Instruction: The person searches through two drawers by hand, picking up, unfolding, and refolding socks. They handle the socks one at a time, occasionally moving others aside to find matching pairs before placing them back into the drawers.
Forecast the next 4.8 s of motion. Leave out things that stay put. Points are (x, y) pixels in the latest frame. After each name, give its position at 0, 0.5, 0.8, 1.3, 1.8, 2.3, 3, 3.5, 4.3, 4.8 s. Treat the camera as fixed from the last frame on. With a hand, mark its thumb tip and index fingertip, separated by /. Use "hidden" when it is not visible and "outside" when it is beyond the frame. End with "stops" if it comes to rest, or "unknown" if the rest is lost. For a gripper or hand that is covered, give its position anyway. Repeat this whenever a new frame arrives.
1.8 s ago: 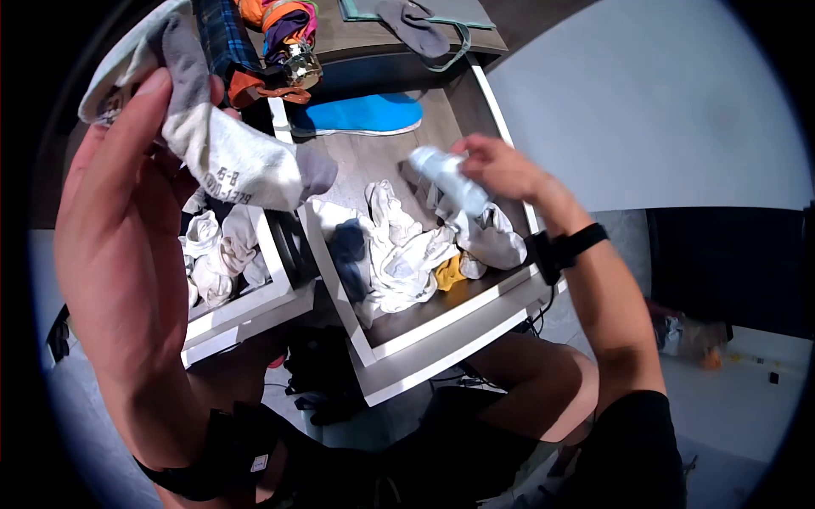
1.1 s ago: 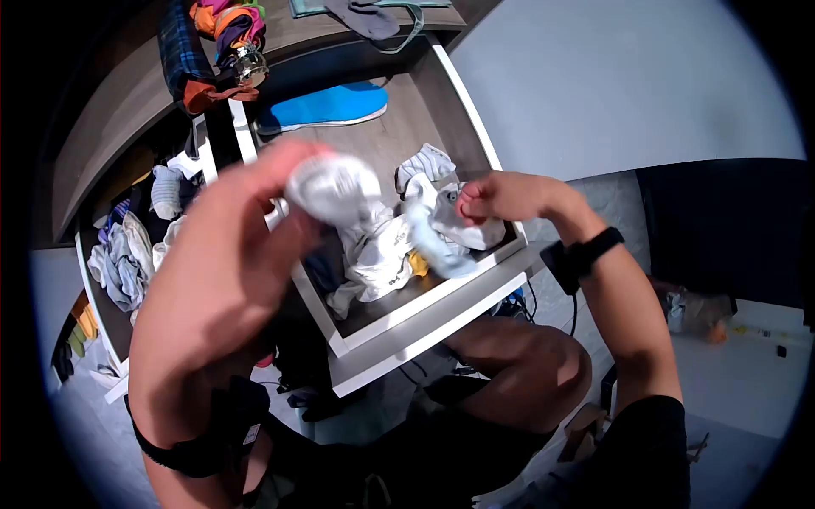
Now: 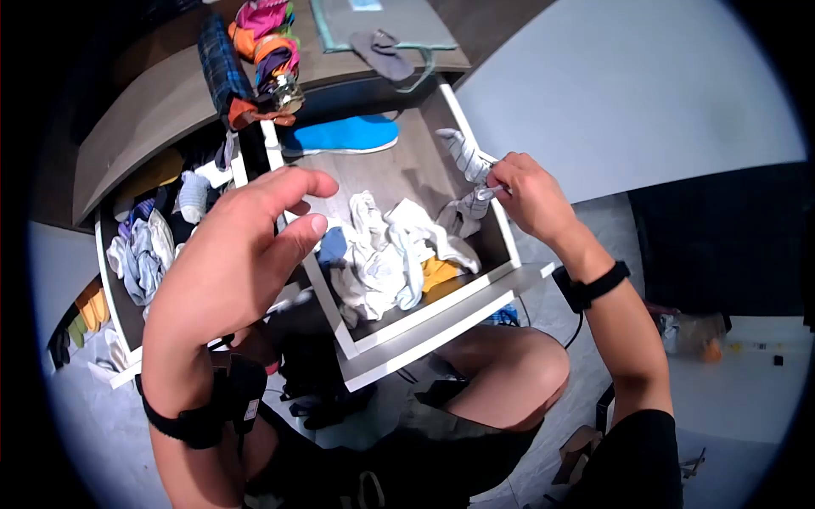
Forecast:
white and gray striped socks: (472, 172) hidden hidden (433, 303) (476, 272) (470, 273) (439, 301) (511, 341) (398, 426) (381, 382)
left hand: (318, 224)/(327, 199) (480, 396)/(474, 357) (419, 344)/(435, 282) (362, 220)/(363, 218) (418, 255)/(398, 271) (385, 252)/(395, 247) (369, 258)/(418, 240) (410, 259)/(428, 242) (356, 253)/(386, 251) (366, 247)/(373, 246)
right hand: (502, 191)/(497, 183) (519, 435)/(528, 433) (445, 341)/(485, 296) (423, 277)/(415, 281) (412, 283)/(421, 294) (439, 247)/(434, 253) (414, 221)/(400, 229) (459, 213)/(448, 221) (390, 237)/(386, 247) (382, 242)/(380, 246)

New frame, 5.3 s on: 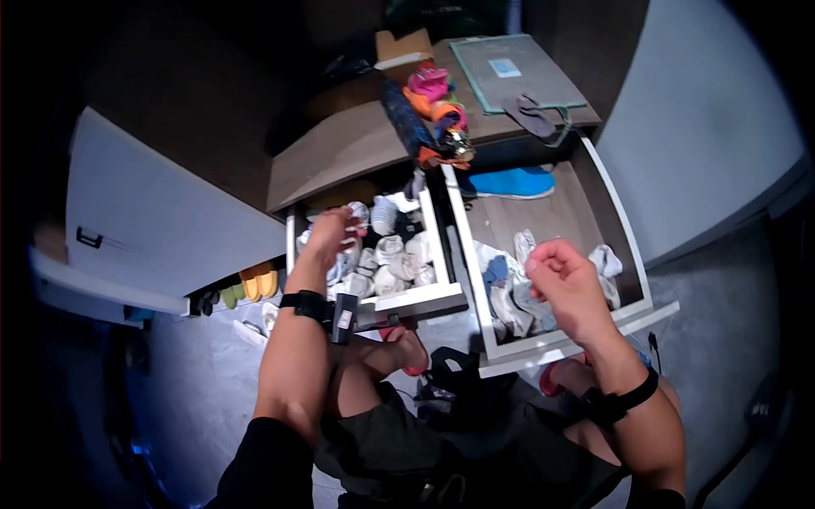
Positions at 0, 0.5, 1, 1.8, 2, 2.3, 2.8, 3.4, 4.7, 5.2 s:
white sock with gray heel and cartoon emblem: hidden hidden hidden hidden hidden hidden (476, 273) (492, 283) (491, 195) (463, 188)
white sock with blue logo: hidden hidden hidden (585, 250) (607, 231) (575, 220) stops
left hand: (345, 206)/(354, 210) (492, 210)/(491, 215) (477, 189)/(483, 191) (462, 179)/(471, 178) (463, 184)/(472, 182) (474, 189)/(479, 185) (469, 192)/(472, 187) (469, 197)/(470, 192) (476, 191)/(472, 168) (448, 166)/(443, 148)
right hand: (528, 268)/(528, 266) (565, 501)/(567, 475) (592, 293)/(603, 297) (588, 260)/(592, 243) (601, 239)/(611, 219) (563, 267)/(562, 258) (568, 272)/(572, 260) (521, 328)/(518, 324) (531, 249)/(530, 233) (570, 256)/(559, 249)

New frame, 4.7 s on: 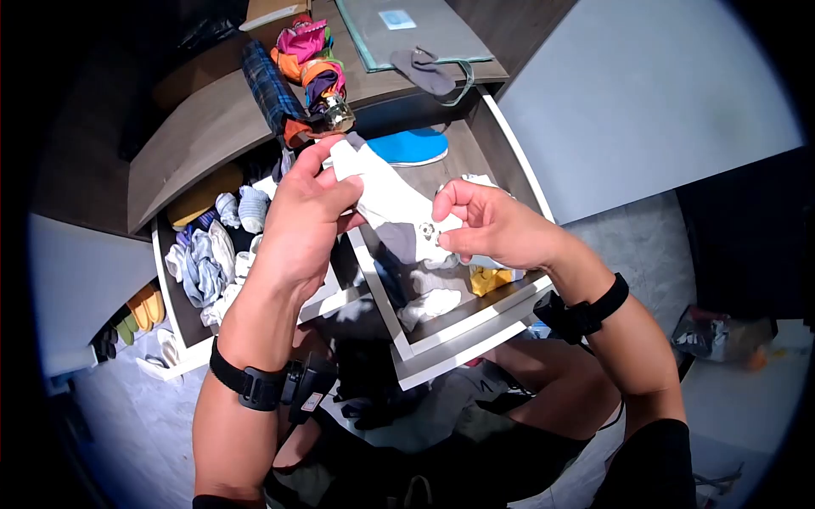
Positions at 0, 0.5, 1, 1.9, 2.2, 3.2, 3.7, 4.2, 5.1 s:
white sock with gray heel and cartoon emblem: (392, 206) (340, 177) (329, 184) (358, 205) (400, 231) (331, 222) (311, 207) (396, 227) (299, 216)
white sock with gray stripe and lettering: hidden (439, 233) (439, 233) (459, 236) (481, 246) (690, 228) (509, 189) (399, 217) (319, 175)
blue ankle sock: (388, 282) (388, 282) (388, 282) (388, 282) (388, 282) (388, 282) (388, 282) (388, 282) (398, 251)
left hand: (360, 177)/(351, 143) (316, 148)/(310, 120) (305, 155)/(306, 128) (333, 181)/(330, 136) (360, 193)/(364, 174) (287, 196)/(300, 176) (289, 184)/(301, 172) (426, 246)/(409, 213) (299, 165)/(307, 147)
right hand: (441, 244)/(437, 224) (478, 231)/(462, 222) (497, 195)/(488, 188) (497, 227)/(485, 202) (521, 239)/(504, 209) (734, 381)/(738, 261) (534, 186)/(522, 168) (446, 210)/(400, 178) (431, 255)/(426, 250)

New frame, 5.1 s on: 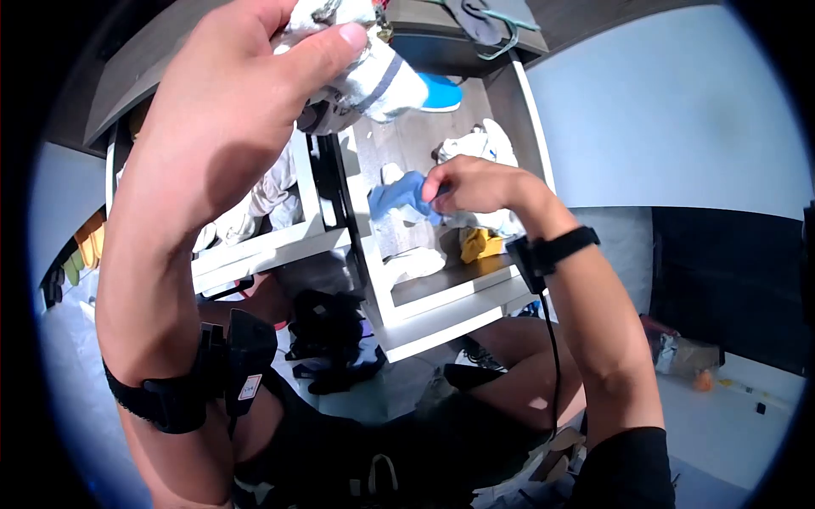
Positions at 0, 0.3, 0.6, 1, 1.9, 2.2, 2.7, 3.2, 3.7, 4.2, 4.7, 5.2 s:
white sock with gray heel and cartoon emblem: (325, 112) (350, 105) (378, 106) (384, 104) (413, 116) (410, 115) (395, 116) (398, 116) (391, 122) (394, 131) (387, 122) (393, 123)
pale blue sock: (485, 220) (485, 220) (485, 220) (485, 220) (485, 220) (485, 220) (472, 215) (537, 198) (539, 217) (464, 377) hidden hidden
white sock with gray stripe and lettering: (367, 66) (393, 60) (421, 62) (422, 65) (445, 87) (441, 87) (432, 83) (431, 84) (424, 85) (436, 98) (422, 93) (431, 88)
blue ankle sock: (402, 196) (463, 200) (479, 236) (482, 234) (501, 275) (448, 379) hidden hidden hidden hidden hidden hidden
long white sock: hidden hidden hidden hidden (487, 196) (487, 196) (487, 196) (487, 196) (487, 196) (487, 196) (469, 191) (605, 222)
left hand: (370, 29)/(367, 24) (395, 39)/(380, 23) (423, 40)/(409, 34) (430, 45)/(415, 37) (458, 70)/(442, 66) (449, 68)/(432, 67) (446, 64)/(425, 59) (433, 64)/(423, 59) (427, 66)/(414, 67) (447, 80)/(429, 70) (431, 68)/(423, 60) (439, 75)/(431, 64)
right hand: (439, 208)/(431, 202) (497, 213)/(476, 181) (525, 255)/(503, 222) (528, 254)/(519, 243) (529, 244)/(512, 252) (497, 390)/(473, 388) (499, 237)/(487, 229) (580, 238)/(560, 197) (583, 201)/(562, 194) (578, 212)/(557, 210) (485, 243)/(477, 236) (632, 209)/(622, 190)

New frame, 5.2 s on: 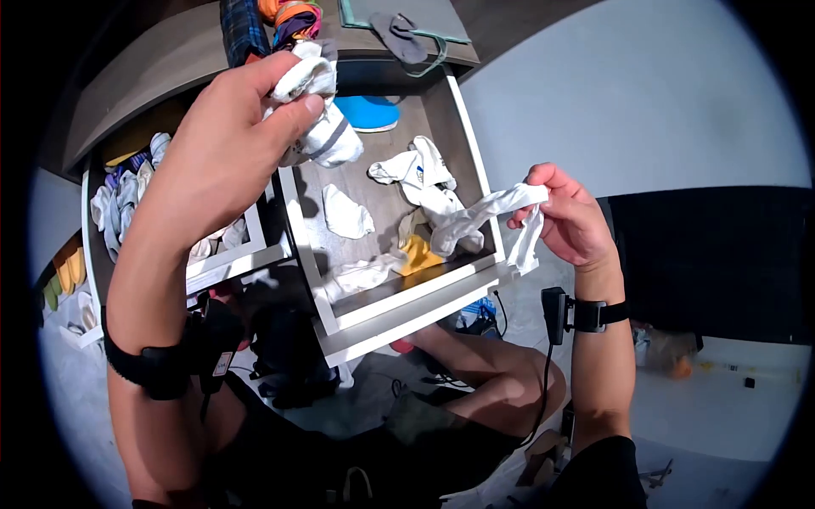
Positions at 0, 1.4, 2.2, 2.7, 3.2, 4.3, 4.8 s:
white sock with gray heel and cartoon emblem: (293, 150) (296, 163) (290, 156) (290, 162) (292, 157) (384, 114) (413, 141)
white sock with gray stripe and lettering: (321, 117) (327, 129) (319, 121) (320, 129) (320, 128) (341, 193) (338, 194)
long white sock: (490, 210) (362, 435) (308, 393) (308, 393) (308, 393) hidden hidden
plain white sock: (452, 216) (452, 216) (448, 209) (445, 238) (423, 258) (436, 186) (381, 173)
off-white sock: (357, 277) (357, 277) (357, 277) (357, 277) (357, 277) (441, 269) (437, 270)
left hand: (322, 106)/(324, 96) (327, 117)/(325, 105) (313, 110)/(311, 103) (315, 116)/(314, 104) (322, 112)/(322, 104) (300, 184)/(379, 120) (333, 136)/(374, 99)
right hand: (543, 199)/(530, 182) (436, 314)/(424, 312) (479, 217)/(474, 191) (477, 224)/(473, 207) (404, 241)/(405, 230) (462, 210)/(429, 185) (470, 207)/(441, 202)

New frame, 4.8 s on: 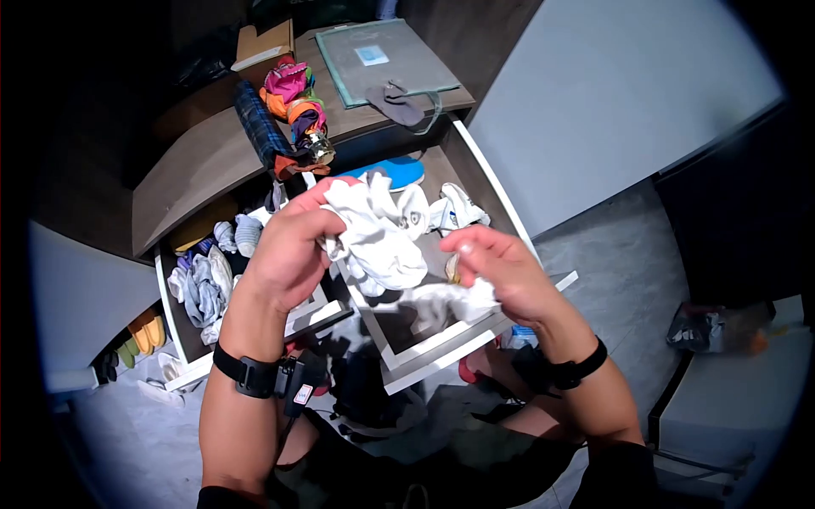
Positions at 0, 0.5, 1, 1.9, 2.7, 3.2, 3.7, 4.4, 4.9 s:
white sock with gray heel and cartoon emblem: (401, 210) (385, 200) (380, 233) (371, 305) (357, 256) (336, 229) (316, 206) (299, 190) (294, 190)
plain white sock: (379, 242) (364, 236) (392, 315) (339, 291) (323, 283) (302, 262) (271, 247) (263, 242) (259, 231)
off-white sock: (448, 303) (478, 277) (463, 276) (443, 244) (493, 235) (449, 413) hidden hidden hidden
white crew sock: hidden hidden hidden hidden hidden (521, 262) (480, 248) (525, 196) (564, 224)
left hand: (342, 222)/(365, 186) (322, 212)/(345, 173) (410, 284)/(440, 254) (329, 220)/(344, 233) (291, 184)/(348, 183) (251, 190)/(307, 168) (228, 183)/(253, 175) (206, 182)/(239, 158) (207, 183)/(234, 166)
right hand: (459, 248)/(439, 249) (504, 223)/(482, 239) (477, 230)/(459, 241) (472, 291)/(479, 217) (544, 207)/(517, 204) (480, 384)/(456, 379) (498, 263)/(492, 258) (562, 191)/(546, 179) (609, 212)/(589, 200)

